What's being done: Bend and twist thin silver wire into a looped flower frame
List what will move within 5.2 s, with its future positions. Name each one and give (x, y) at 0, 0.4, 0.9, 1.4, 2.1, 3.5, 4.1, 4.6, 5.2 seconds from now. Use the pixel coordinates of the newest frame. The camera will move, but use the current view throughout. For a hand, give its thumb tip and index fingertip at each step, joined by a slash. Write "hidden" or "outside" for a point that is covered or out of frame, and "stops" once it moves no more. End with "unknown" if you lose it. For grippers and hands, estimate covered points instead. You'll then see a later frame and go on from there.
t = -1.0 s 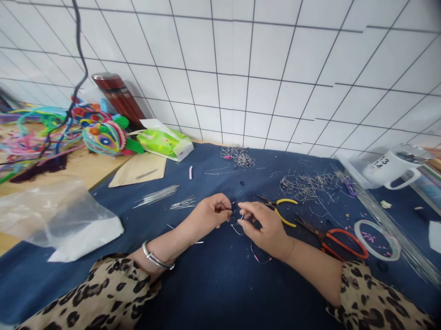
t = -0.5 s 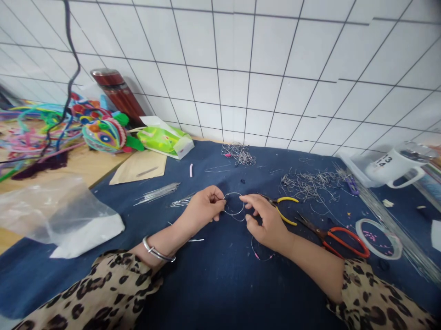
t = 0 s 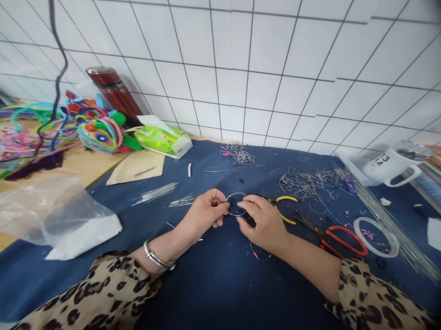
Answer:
silver wire looped flower frame: (236, 204) (235, 207) (232, 210) (232, 214) (232, 212) (231, 211) (235, 206) stops
left hand: (231, 204)/(227, 204) (228, 206)/(225, 204) (222, 205)/(224, 206) (223, 207)/(226, 208) (221, 206)/(223, 207) (221, 206)/(223, 207) (232, 211)/(236, 210) (226, 217)/(231, 222) (226, 214)/(233, 221)
right hand: (243, 217)/(239, 204) (249, 212)/(239, 209) (247, 213)/(237, 205) (247, 213)/(238, 202) (244, 217)/(235, 215) (243, 220)/(234, 220) (245, 216)/(238, 215) (243, 219)/(236, 220) (245, 217)/(239, 218)

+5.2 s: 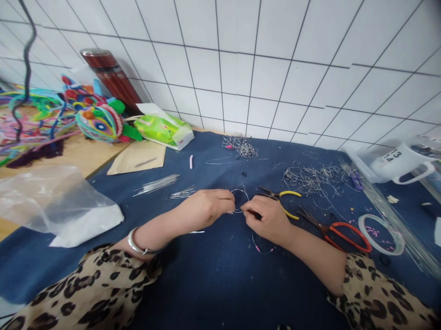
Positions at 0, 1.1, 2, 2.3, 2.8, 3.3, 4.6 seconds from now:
left hand: (229, 208)/(236, 215) (234, 213)/(240, 214) (228, 207)/(232, 214) (227, 208)/(231, 215) (227, 203)/(229, 206) (230, 208)/(232, 208) (230, 208)/(239, 210)
right hand: (249, 211)/(242, 212) (249, 212)/(245, 214) (247, 209)/(240, 202) (248, 208)/(241, 203) (246, 210)/(239, 206) (249, 207)/(242, 206) (253, 203)/(252, 204)

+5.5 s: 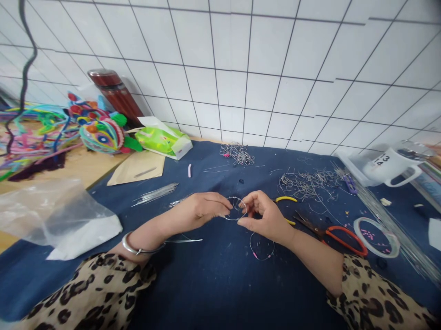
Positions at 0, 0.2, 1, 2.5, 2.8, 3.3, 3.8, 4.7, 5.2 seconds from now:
silver wire looped flower frame: (234, 208) (234, 208) (236, 202) (238, 198) (236, 203) (237, 202) (240, 206) (242, 200) (246, 198)
left hand: (220, 213)/(232, 217) (220, 213)/(232, 217) (225, 213)/(235, 212) (232, 214)/(244, 207) (225, 198)/(229, 191) (231, 199)/(234, 205) (234, 204)/(236, 208) (237, 187)/(237, 188) (240, 186)/(241, 190)
right hand: (240, 223)/(244, 206) (240, 221)/(245, 205) (247, 207)/(246, 207) (242, 210)/(243, 211) (240, 214)/(241, 215) (241, 212)/(241, 214) (250, 204)/(247, 199) (250, 198)/(249, 204) (253, 197)/(249, 203)

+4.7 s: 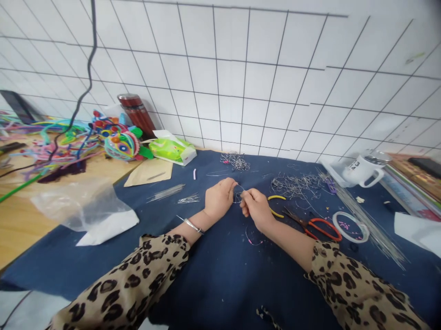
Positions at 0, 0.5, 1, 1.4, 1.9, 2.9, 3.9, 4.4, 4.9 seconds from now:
silver wire looped flower frame: (238, 194) (242, 193) (242, 195) (241, 193) (239, 195) (239, 202) (241, 203) (236, 200) (239, 199)
left hand: (235, 184)/(235, 186) (237, 183)/(238, 188) (240, 189)/(237, 191) (236, 187)/(238, 192) (235, 190)/(236, 195) (234, 196)/(237, 197) (239, 202)/(244, 199) (231, 195)/(235, 194) (238, 193)/(238, 192)
right hand: (245, 192)/(244, 198) (248, 192)/(245, 198) (249, 192)/(247, 199) (250, 192)/(248, 198) (249, 190)/(245, 194) (247, 201)/(245, 197) (248, 205)/(246, 199) (244, 205)/(240, 197) (241, 204)/(238, 193)

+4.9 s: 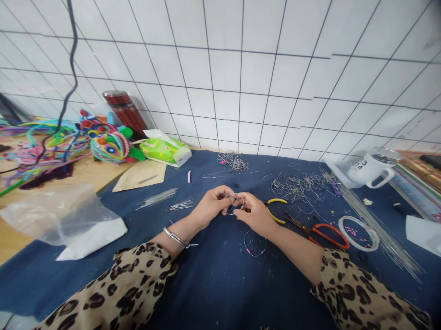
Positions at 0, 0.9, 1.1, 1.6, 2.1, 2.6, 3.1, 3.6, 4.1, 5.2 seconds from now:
left hand: (235, 199)/(235, 198) (229, 201)/(233, 199) (229, 201)/(232, 201) (229, 191)/(231, 197) (226, 188)/(229, 194) (230, 190)/(237, 198) (227, 190)/(235, 195) (226, 190)/(228, 191) (226, 191)/(228, 186) (229, 197)/(230, 191)
right hand: (238, 210)/(235, 198) (244, 204)/(239, 200) (244, 207)/(238, 204) (242, 207)/(236, 204) (242, 205)/(236, 203) (245, 197)/(242, 200) (245, 198)/(243, 197) (242, 200)/(241, 200) (243, 202)/(241, 204) (240, 203)/(242, 205)

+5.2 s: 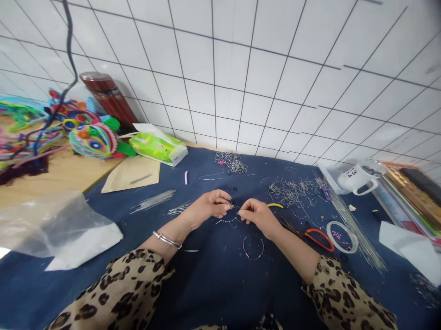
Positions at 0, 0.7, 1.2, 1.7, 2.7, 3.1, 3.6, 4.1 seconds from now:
silver wire looped flower frame: (229, 213) (226, 212) (224, 210) (223, 211) stops
left hand: (231, 207)/(231, 198) (225, 207)/(230, 197) (214, 220)/(219, 217) (213, 221)/(217, 218) (208, 224)/(217, 222) (210, 222)/(217, 226) (210, 222)/(213, 225) (213, 225)/(215, 229)
right hand: (241, 211)/(243, 212) (236, 207)/(236, 203) (239, 221)/(237, 222) (237, 222)/(239, 224) (232, 228)/(232, 229) (237, 218)/(232, 218) (228, 221)/(223, 207) (227, 221)/(224, 206)

